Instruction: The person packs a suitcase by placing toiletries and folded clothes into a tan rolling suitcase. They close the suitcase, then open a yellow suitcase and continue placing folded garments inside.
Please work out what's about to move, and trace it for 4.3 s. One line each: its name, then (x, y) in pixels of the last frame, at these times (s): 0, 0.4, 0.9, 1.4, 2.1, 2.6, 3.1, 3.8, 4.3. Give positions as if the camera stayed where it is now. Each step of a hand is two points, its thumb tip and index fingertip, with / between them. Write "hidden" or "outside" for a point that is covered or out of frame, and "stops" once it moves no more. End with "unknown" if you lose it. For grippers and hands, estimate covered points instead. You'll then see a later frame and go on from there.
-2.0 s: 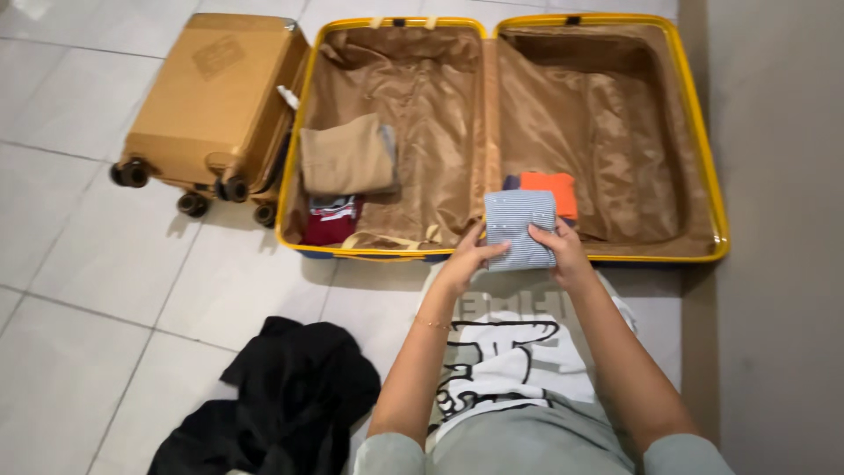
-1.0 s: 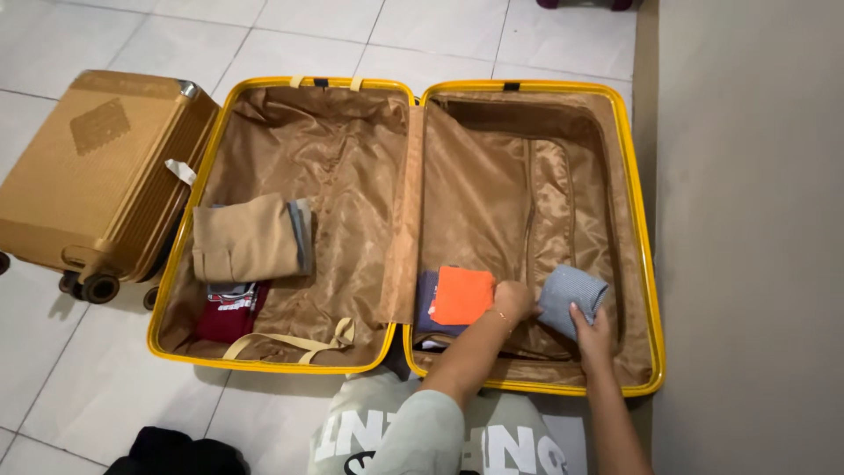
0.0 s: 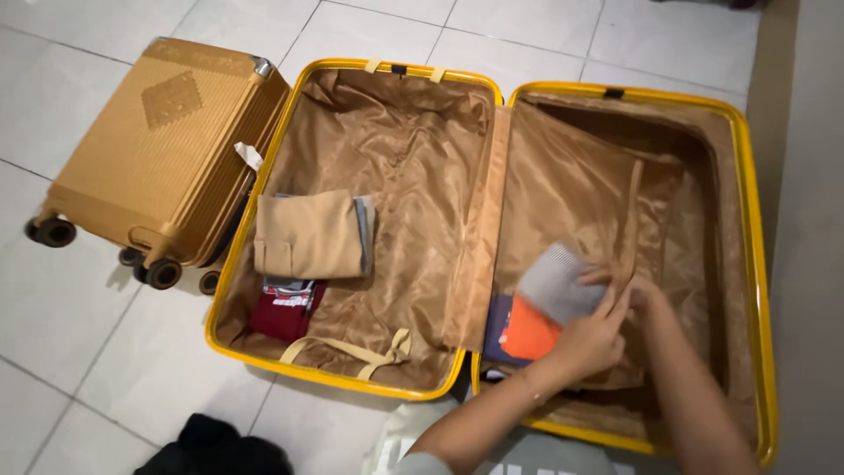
blue striped folded garment: (561, 284) (533, 276) (539, 277) (531, 274) stops
maroon folded garment: (286, 310) (286, 310) (286, 310) (286, 310) (291, 305) (392, 352) (482, 455) outside (688, 375)
tan mesh divider flap: (580, 231) (580, 235) (574, 257) stops
left hand: (617, 336)/(624, 287) (590, 323)/(581, 277) (536, 303)/(524, 276) (374, 297)/(366, 284) (322, 304)/(322, 297) (370, 359)/(372, 308) (462, 419)/(464, 367) (500, 454)/(494, 408) (558, 342)/(557, 330)
right hand: (590, 278)/(574, 269) (540, 261)/(533, 249) (608, 270)/(589, 270) (507, 317)/(512, 311) (433, 357)/(439, 345) (434, 370)/(428, 349) (515, 422)/(527, 372) (543, 436)/(542, 405) (675, 362)/(701, 352)

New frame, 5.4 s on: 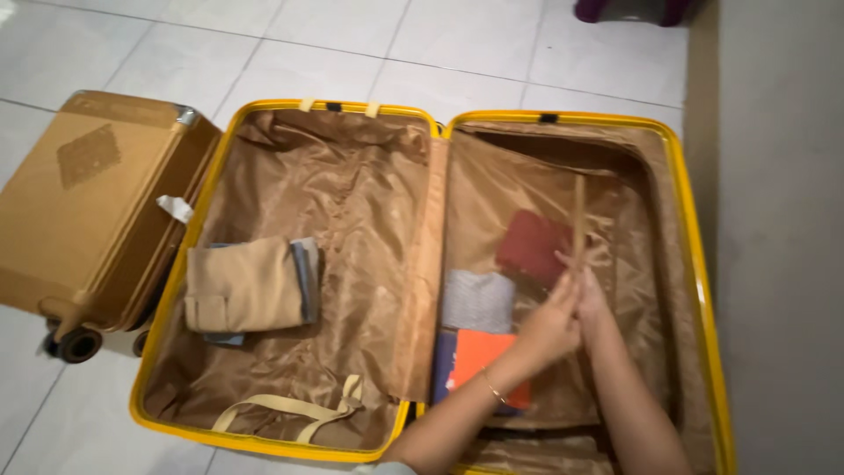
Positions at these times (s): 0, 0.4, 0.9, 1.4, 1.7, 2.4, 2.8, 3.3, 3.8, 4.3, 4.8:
maroon folded garment: (534, 248) (482, 248) (497, 244) (487, 275) stops
left hand: (571, 321)/(577, 273) (555, 331)/(563, 283) (501, 268)/(486, 236) (497, 320)/(476, 289) (489, 413)/(473, 373) outside outside outside outside outside outside
right hand: (559, 255)/(555, 246) (493, 243)/(489, 229) (539, 239)/(531, 235) (518, 358)/(530, 332) (509, 369)/(521, 348) (295, 469)/(285, 432) outside outside (227, 464)/(223, 424) outside outside

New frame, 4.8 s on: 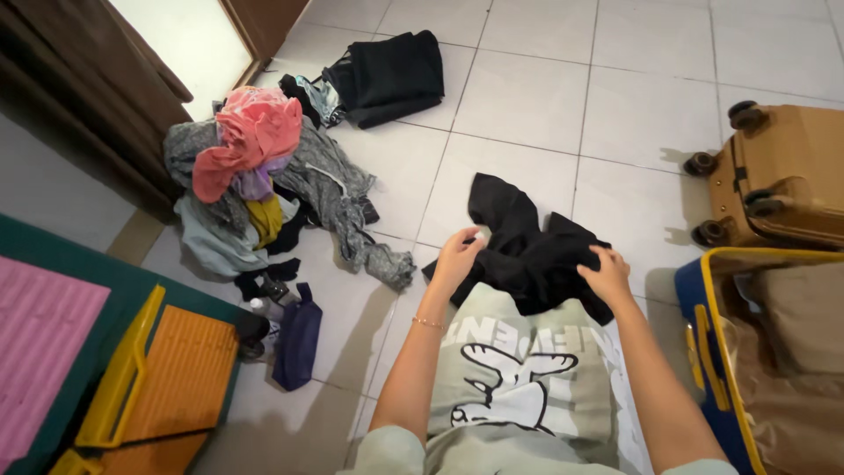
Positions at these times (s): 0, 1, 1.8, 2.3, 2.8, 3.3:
black garment: (530, 255) (552, 259) stops
beige and gray folded trousers: (804, 317) (804, 317) (804, 317) (804, 317) (783, 306) (752, 302)
left hand: (479, 241)/(477, 230) (585, 257)/(598, 236) (704, 331)/(713, 320) (682, 328)/(674, 326) (672, 334)/(662, 322) (727, 298)/(706, 298)
right hand: (576, 265)/(593, 239) (662, 267)/(667, 259) (690, 371)/(694, 355) (726, 338)/(751, 325) (758, 342)/(758, 319) (713, 346)/(708, 328)

